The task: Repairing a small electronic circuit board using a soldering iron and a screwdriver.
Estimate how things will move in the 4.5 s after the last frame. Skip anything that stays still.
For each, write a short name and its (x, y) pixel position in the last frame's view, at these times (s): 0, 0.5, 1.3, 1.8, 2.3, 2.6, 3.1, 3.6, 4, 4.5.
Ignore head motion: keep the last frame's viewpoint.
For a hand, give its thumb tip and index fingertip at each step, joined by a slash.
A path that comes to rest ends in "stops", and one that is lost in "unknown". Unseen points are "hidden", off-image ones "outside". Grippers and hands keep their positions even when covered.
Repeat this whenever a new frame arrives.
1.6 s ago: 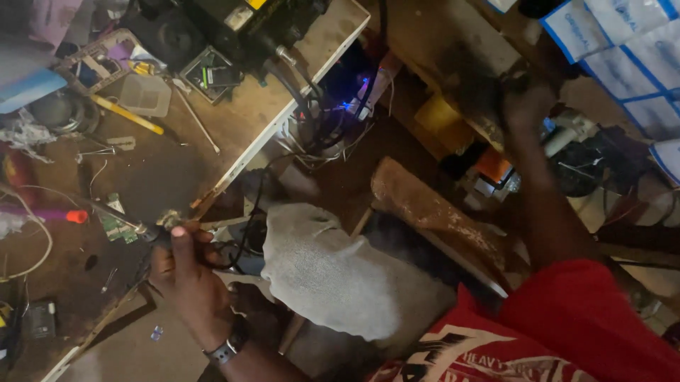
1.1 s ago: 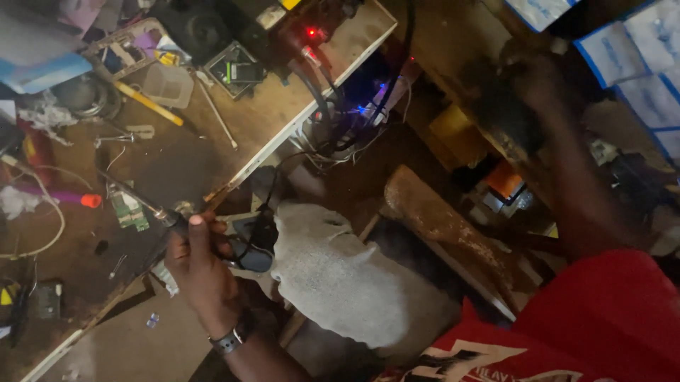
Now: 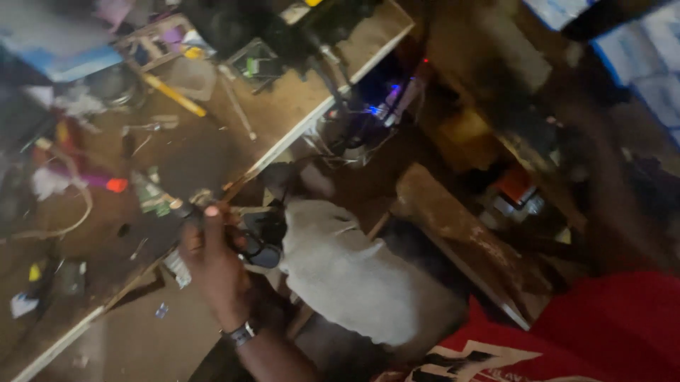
black-handled soldering iron: (189, 212) (184, 223) (244, 241) (249, 232) (254, 231) stops
left hand: (211, 208)/(225, 210) (201, 216)/(219, 220) (246, 246)/(266, 246) (252, 237)/(270, 239) (255, 236)/(276, 232) (257, 236)/(271, 233) (254, 238)/(267, 232) (253, 241)/(269, 233) (256, 239)/(271, 229) (256, 239)/(271, 228)
right hand: (539, 104)/(545, 114) (579, 49)/(579, 54) (205, 181)/(199, 177) (210, 182)/(206, 183) (202, 192)/(210, 187) (209, 189)/(217, 184) (192, 192)/(202, 189) (189, 190)/(197, 189) (194, 187)/(207, 186) (200, 189)/(203, 189)

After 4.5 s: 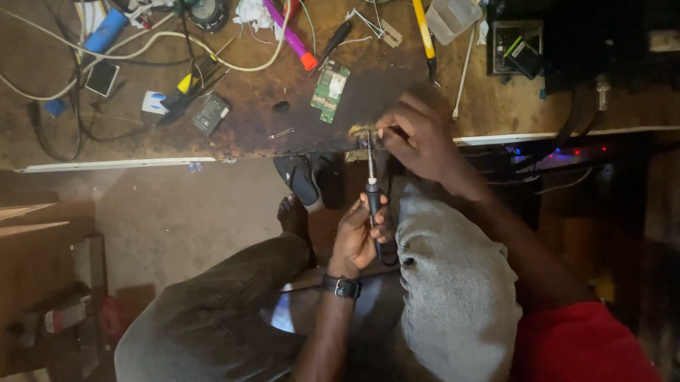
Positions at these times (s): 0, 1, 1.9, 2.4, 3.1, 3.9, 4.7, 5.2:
left hand: (365, 198)/(384, 199) (386, 196)/(379, 197) (384, 204)/(387, 201) (391, 204)/(382, 208) (388, 201)/(382, 205) (366, 196)/(378, 198) stops

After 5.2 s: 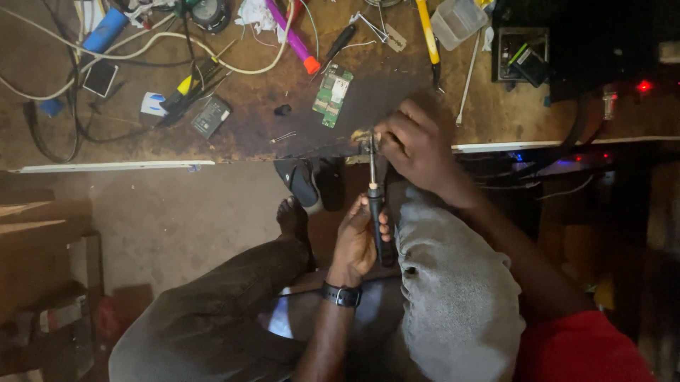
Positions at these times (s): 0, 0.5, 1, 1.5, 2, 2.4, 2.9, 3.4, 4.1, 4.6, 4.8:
black-handled soldering iron: (375, 197) (373, 197) (367, 197) (345, 182) (345, 166) (417, 96) (389, 115) (417, 108) (412, 116) stops
yellow and black screwdriver: (185, 85) (185, 85) (185, 85) (185, 85) (185, 85) (185, 85) (185, 85) (185, 85) (175, 78) (158, 61) (158, 61)
left hand: (370, 201)/(379, 199) (374, 207)/(383, 200) (363, 200)/(369, 198) (338, 198)/(344, 191) (338, 166)/(343, 159) (409, 111)/(420, 106) (346, 155)/(339, 139) (213, 97)/(208, 100) (216, 87)/(216, 77) (216, 86)/(213, 81) (220, 76)/(223, 75)
right hand: (382, 130)/(380, 133) (384, 129)/(379, 132) (420, 132)/(418, 119) (677, 239)/outside (645, 257)/(616, 253) (478, 224)/(459, 143) (433, 137)/(409, 109) (450, 122)/(435, 102) (452, 132)/(433, 113) (435, 141)/(427, 117) (436, 137)/(427, 116)

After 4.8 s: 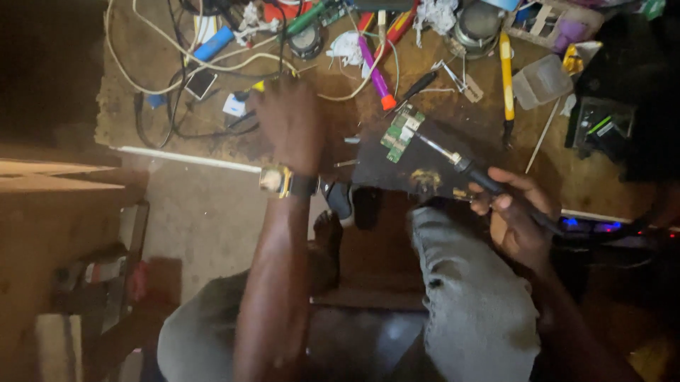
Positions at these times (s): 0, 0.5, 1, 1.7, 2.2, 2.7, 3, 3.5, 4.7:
black-handled soldering iron: (474, 173) (477, 169) (473, 182) (467, 196) (459, 201) stops
short piece of solder wire: hidden hidden (356, 160) (388, 174) (387, 175) (386, 176) (379, 174) (377, 175) (382, 173)
left hand: (302, 103)/(304, 101) (311, 96)/(308, 100) (342, 170)/(350, 169) (382, 189)/(383, 178) (382, 187)/(381, 178) (382, 187)/(383, 180) (374, 186)/(374, 181) (371, 187)/(371, 179) (375, 182)/(377, 175)
right hand: (500, 198)/(493, 174) (505, 194)/(496, 171) (476, 198)/(489, 179) (473, 205)/(479, 194) (466, 211)/(472, 197) (466, 210)/(472, 196) (466, 206)/(475, 194) (466, 211)/(474, 196) (463, 214)/(470, 199)

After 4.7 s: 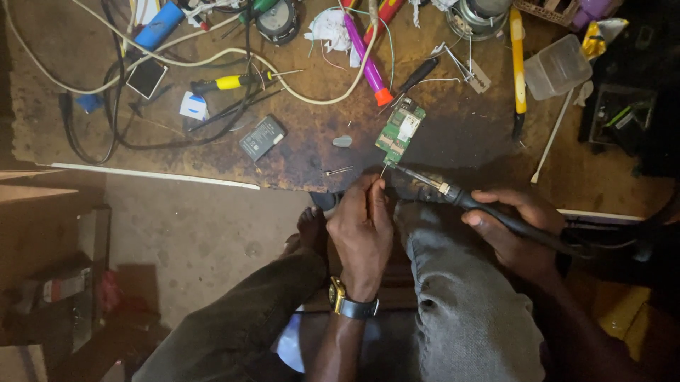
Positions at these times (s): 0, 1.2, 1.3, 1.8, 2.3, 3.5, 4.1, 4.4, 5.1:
short piece of solder wire: (382, 174) (291, 126) stops
small two-legged electronic component: (338, 171) (338, 171) (338, 171) (341, 175) (342, 172) (386, 173) stops
left hand: (376, 187)/(377, 177) (315, 172)/(317, 154) (320, 178)/(315, 153) (318, 178)/(317, 182) (321, 180)/(324, 177) (380, 187)/(380, 187) stops

